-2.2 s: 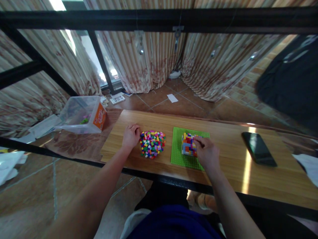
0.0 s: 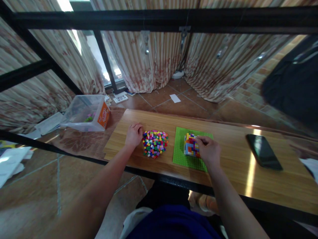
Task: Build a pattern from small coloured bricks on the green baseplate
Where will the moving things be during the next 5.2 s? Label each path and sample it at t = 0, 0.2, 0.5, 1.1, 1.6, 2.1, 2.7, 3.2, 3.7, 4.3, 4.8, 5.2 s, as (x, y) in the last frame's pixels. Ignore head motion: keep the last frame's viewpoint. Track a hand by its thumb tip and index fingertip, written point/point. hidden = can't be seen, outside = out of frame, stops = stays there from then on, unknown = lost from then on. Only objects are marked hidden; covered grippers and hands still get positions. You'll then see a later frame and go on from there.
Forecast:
small orange brick: (169, 151) (169, 151) (167, 149) (176, 146) (197, 140) (195, 139) (197, 138) (197, 138) hidden hidden hidden hidden
small red brick: hidden hidden hidden hidden hidden (167, 142) (167, 142) (167, 142) (167, 142) (167, 140) (201, 139) (199, 136)
right hand: (197, 138)/(195, 139) (183, 143)/(180, 142) (168, 148)/(164, 146) (177, 148)/(175, 146) (201, 142)/(196, 141) (199, 140)/(194, 141) (199, 136)/(201, 134) (197, 137)/(198, 136) (191, 138)/(189, 136) (168, 141)/(167, 144) (203, 141)/(200, 141) (200, 137)/(197, 138)

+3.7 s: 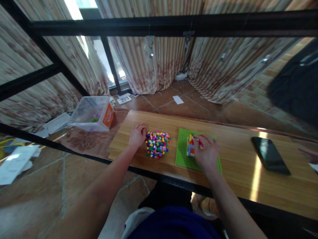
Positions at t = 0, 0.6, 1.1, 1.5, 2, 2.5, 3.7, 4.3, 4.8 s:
small red brick: (169, 143) (169, 141) (204, 141) (202, 138) (204, 138) (205, 138) hidden hidden hidden
right hand: (194, 140)/(192, 138) (171, 142)/(170, 145) (207, 142)/(203, 142) (203, 139)/(200, 140) (205, 139)/(203, 136) (203, 139)/(204, 134) (166, 135)/(166, 136) (170, 134)/(169, 136) (169, 143)/(167, 143)

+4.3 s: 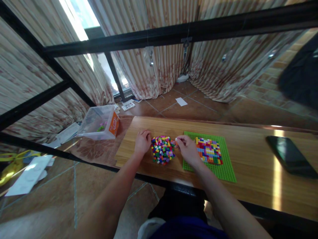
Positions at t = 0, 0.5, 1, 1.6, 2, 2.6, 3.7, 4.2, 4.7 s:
small white brick: (176, 139) (176, 146) (177, 147) (176, 147) (175, 150) (177, 151) (177, 145) (182, 150) (183, 150)
right hand: (176, 138)/(175, 140) (175, 148)/(174, 148) (176, 148)/(175, 148) (176, 150)/(174, 147) (175, 151)/(174, 150) (176, 152)/(175, 149) (179, 146)/(175, 147) (185, 151)/(183, 150) (184, 151)/(181, 151)

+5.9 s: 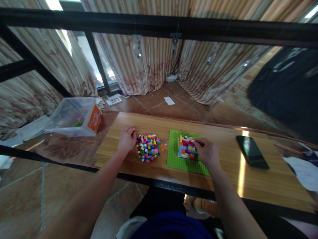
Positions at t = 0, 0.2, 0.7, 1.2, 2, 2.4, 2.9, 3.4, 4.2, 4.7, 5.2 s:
small light pink brick: (165, 145) (165, 145) (165, 145) (165, 145) (165, 145) (165, 145) (171, 146) (194, 143) stops
right hand: (195, 141)/(192, 142) (195, 142)/(193, 142) (194, 142)/(191, 140) (194, 138)/(193, 141) (190, 140)/(188, 141) (166, 146)/(164, 147) (172, 147)/(169, 149) (196, 143)/(194, 144) (194, 142)/(193, 142) (194, 142)/(193, 143) (196, 141)/(195, 140)

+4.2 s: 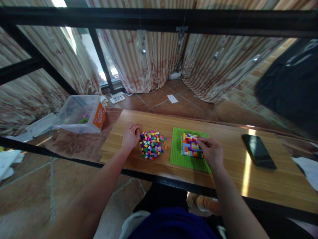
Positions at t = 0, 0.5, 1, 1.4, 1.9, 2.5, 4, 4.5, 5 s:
small orange brick: (165, 147) (165, 147) (165, 147) (165, 147) (165, 147) (164, 147) (198, 136) (196, 136) (195, 136)
right hand: (197, 140)/(197, 140) (198, 140)/(196, 141) (199, 139)/(198, 138) (196, 137)/(197, 135) (197, 137)/(197, 135) (165, 148)/(165, 148) (201, 137)/(194, 131) (199, 137)/(192, 131) (198, 139)/(189, 132)

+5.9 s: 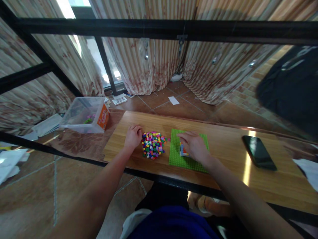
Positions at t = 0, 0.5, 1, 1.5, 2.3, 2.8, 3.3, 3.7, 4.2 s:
small magenta brick: (169, 139) (167, 138) (196, 142) (197, 139) (198, 139) (199, 139) (199, 139) hidden hidden
right hand: (181, 138)/(176, 138) (169, 139)/(168, 141) (196, 142)/(193, 142) (198, 139)/(195, 139) (197, 138)/(198, 137) (197, 138)/(199, 136) (198, 138)/(199, 136) (168, 143)/(166, 145) (165, 143)/(165, 145)

